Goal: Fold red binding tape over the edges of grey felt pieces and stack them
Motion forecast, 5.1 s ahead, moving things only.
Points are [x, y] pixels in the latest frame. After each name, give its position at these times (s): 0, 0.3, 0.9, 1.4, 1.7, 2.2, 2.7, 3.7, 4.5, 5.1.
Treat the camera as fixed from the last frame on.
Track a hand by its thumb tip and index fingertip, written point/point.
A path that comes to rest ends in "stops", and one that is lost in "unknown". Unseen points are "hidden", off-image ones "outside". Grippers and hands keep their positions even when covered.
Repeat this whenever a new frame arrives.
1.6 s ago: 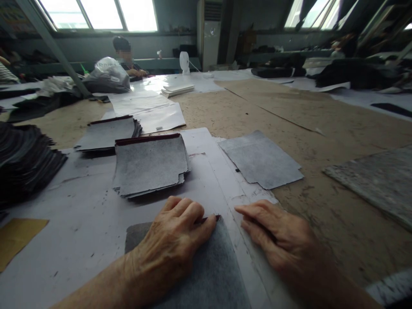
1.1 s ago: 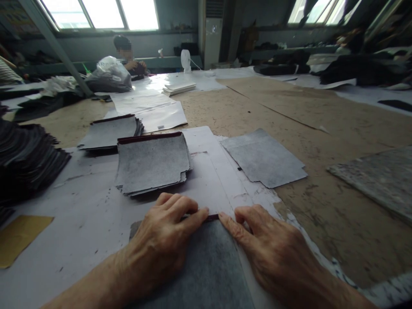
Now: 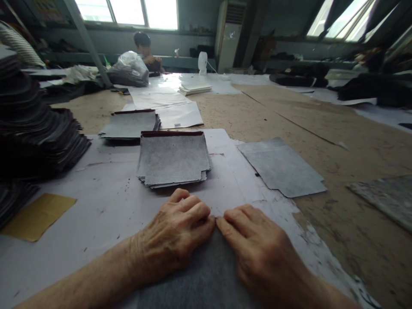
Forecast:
grey felt piece with red edge: [196, 276] [192, 275] [184, 269] [189, 261] [187, 265] [183, 262] [172, 259] [168, 264] [187, 282] [172, 272]
left hand: [208, 227]/[219, 226] [185, 218]/[204, 218] [178, 226]/[194, 225] [176, 223]/[190, 226] [169, 218]/[185, 214] [152, 222]/[173, 218] [136, 227]/[162, 219] [141, 265]/[158, 249] [144, 269]/[169, 252] [141, 256]/[159, 243]
right hand: [242, 229]/[220, 224] [234, 234]/[215, 226] [212, 233]/[201, 220] [245, 226]/[224, 216] [203, 227]/[187, 222] [198, 231]/[180, 219] [184, 228]/[171, 221] [187, 220]/[160, 212] [192, 210]/[178, 209] [164, 252]/[167, 246]

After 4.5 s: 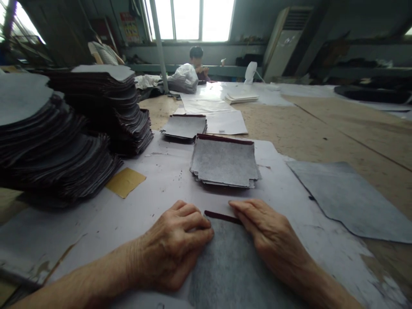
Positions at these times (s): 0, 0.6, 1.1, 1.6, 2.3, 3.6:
grey felt piece with red edge: [241, 273] [220, 263] [246, 269] [277, 223] [229, 163] [233, 165]
grey felt piece with red edge: [348, 197] [348, 197] [348, 197] [348, 197] [348, 197] [322, 186]
left hand: [200, 249]/[221, 243] [199, 237]/[213, 233] [204, 230]/[212, 234] [206, 172]/[193, 188] [211, 138]/[213, 128] [323, 243]/[337, 231]
right hand: [241, 214]/[227, 210] [212, 243]/[214, 239] [278, 252]/[284, 273] [327, 196]/[332, 221] [246, 145]/[250, 144] [360, 200]/[360, 203]

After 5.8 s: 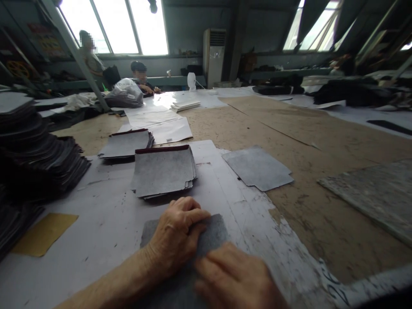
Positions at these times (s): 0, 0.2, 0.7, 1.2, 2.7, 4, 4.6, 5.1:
grey felt piece with red edge: [190, 266] [195, 266] [199, 261] [199, 260] [186, 266] [171, 270] [162, 262] [160, 258]
left hand: [202, 221]/[213, 219] [204, 218]/[215, 223] [202, 219]/[219, 217] [202, 223]/[221, 220] [183, 224]/[200, 224] [165, 221]/[182, 220] [167, 227]/[180, 226] [149, 224]/[162, 228]

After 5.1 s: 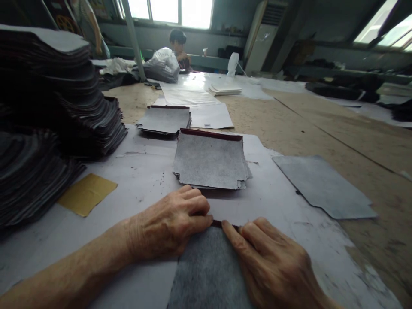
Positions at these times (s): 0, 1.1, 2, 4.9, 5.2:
grey felt piece with red edge: [222, 276] [216, 268] [216, 266] hidden [241, 219]
left hand: [196, 221]/[210, 230] [183, 218]/[191, 226] [178, 267]/[201, 254] unknown
right hand: [241, 241]/[224, 223] [223, 233]/[200, 217] [222, 232]/[191, 212] unknown

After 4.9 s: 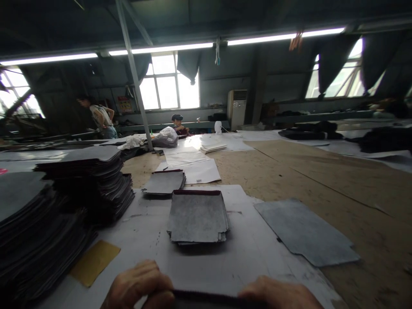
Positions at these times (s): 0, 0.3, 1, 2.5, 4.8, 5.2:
grey felt piece with red edge: hidden [204, 266] [194, 221] [198, 219] stops
grey felt piece with red edge: [304, 230] [304, 230] [304, 230] [296, 226] outside outside

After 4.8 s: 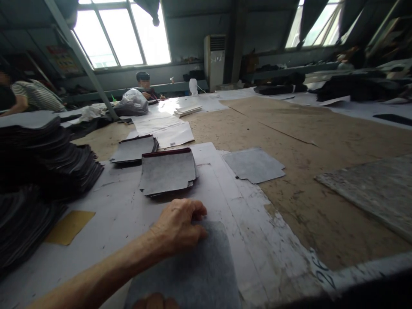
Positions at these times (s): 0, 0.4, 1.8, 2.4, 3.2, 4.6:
grey felt piece with red edge: [187, 273] [186, 263] [195, 256] [195, 256] [183, 255] [157, 260]
left hand: [202, 229]/[207, 218] [203, 226]/[214, 224] [206, 231]/[221, 228] [199, 224]/[213, 221] [183, 233]/[197, 231] [162, 230]/[177, 230]

